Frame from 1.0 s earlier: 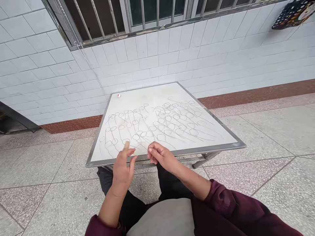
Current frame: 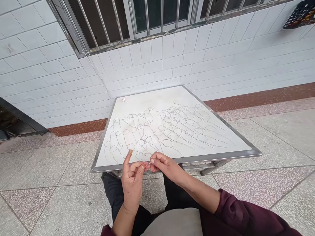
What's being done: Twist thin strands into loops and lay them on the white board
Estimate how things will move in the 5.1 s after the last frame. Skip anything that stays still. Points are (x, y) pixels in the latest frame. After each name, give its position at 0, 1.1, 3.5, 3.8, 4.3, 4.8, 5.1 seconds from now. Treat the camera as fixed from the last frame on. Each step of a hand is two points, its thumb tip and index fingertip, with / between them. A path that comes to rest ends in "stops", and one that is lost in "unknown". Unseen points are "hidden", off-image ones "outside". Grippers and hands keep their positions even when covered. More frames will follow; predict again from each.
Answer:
thin wire strand: (148, 164) (148, 164) (141, 178) (138, 178) (138, 190) (139, 165) (140, 167)
left hand: (143, 165)/(130, 151) (144, 164)/(136, 152) (135, 173)/(128, 163) (126, 173)/(115, 163) (129, 181)/(118, 161) (138, 173)/(128, 158) (140, 173)/(134, 161)
right hand: (151, 159)/(152, 165) (151, 159)/(152, 162) (145, 177)/(146, 182) (151, 181)/(151, 187) (144, 170)/(140, 175) (145, 166)/(146, 168) (144, 166)/(145, 167)

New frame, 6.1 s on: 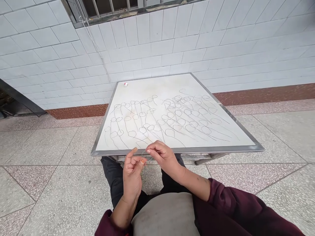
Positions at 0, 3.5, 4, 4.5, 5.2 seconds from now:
thin wire strand: hidden hidden (169, 100) (175, 97) (161, 144)
right hand: (148, 150)/(147, 153) (170, 103)/(171, 102) (168, 104)/(168, 103) (177, 97)/(175, 98) (167, 142)/(165, 143)

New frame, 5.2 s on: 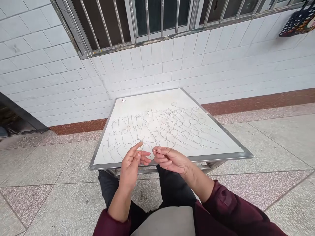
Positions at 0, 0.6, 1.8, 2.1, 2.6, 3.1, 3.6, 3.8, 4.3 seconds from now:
thin wire strand: (152, 154) (149, 152) (147, 161) (146, 164) (144, 164) (144, 163) (142, 165) (142, 167) (143, 168)
left hand: (140, 152)/(142, 143) (141, 156)/(139, 148) (145, 169)/(147, 156) (141, 163)/(140, 151) (137, 160)/(132, 147) (138, 161)/(133, 150) (136, 161)/(130, 150) (137, 161)/(130, 150) (141, 167)/(141, 154)
right hand: (157, 152)/(156, 153) (157, 148)/(153, 149) (151, 160)/(147, 161) (150, 169)/(148, 167) (148, 170)/(144, 168) (151, 165)/(146, 167) (145, 167)/(146, 168) (144, 170)/(145, 173) (145, 171)/(144, 172)

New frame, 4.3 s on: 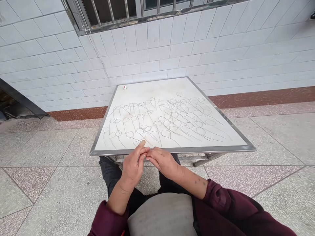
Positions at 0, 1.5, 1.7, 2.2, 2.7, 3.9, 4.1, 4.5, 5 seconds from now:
left hand: (144, 154)/(145, 142) (144, 153)/(142, 139) (144, 154)/(146, 141) (146, 160)/(152, 146) (142, 160)/(149, 145) (141, 153)/(133, 138) (138, 152)/(131, 141) (143, 154)/(140, 144) (145, 155)/(142, 146)
right hand: (148, 158)/(146, 160) (152, 153)/(147, 154) (154, 154)/(149, 157) (157, 157)/(155, 162) (166, 157)/(165, 164) (149, 145)/(150, 150) (149, 146)/(150, 151) stops

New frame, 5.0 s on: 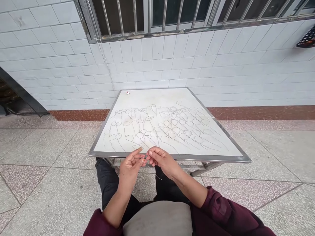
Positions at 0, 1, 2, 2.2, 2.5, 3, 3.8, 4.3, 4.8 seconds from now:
thin wire strand: (147, 157) (147, 154) (143, 153) (142, 154) (143, 154) (139, 159) (135, 166) (141, 163) (146, 162)
left hand: (145, 158)/(141, 149) (144, 156)/(141, 148) (145, 159)/(140, 147) (145, 159)/(139, 148) (144, 159)/(138, 149) (137, 155)/(129, 146) (127, 154)/(121, 146) (131, 157)/(124, 146) (144, 165)/(138, 151)
right hand: (149, 152)/(147, 156) (150, 150)/(145, 149) (146, 150)/(146, 154) (147, 150)/(146, 154) (148, 151)/(145, 152) (143, 162)/(142, 160) (141, 174)/(142, 180) (149, 168)/(148, 171) (150, 159)/(149, 161)

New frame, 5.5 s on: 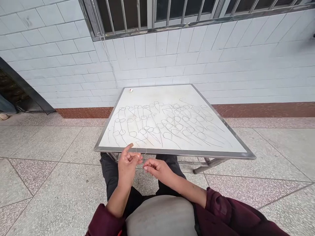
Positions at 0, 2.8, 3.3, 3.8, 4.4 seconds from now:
thin wire strand: (142, 153) (147, 100) stops
thin wire strand: hidden hidden (169, 107) (172, 111) (155, 151)
right hand: (144, 168)/(145, 171) (170, 109)/(170, 110) (169, 107)/(169, 108) (175, 110)/(174, 114) (158, 151)/(158, 152)

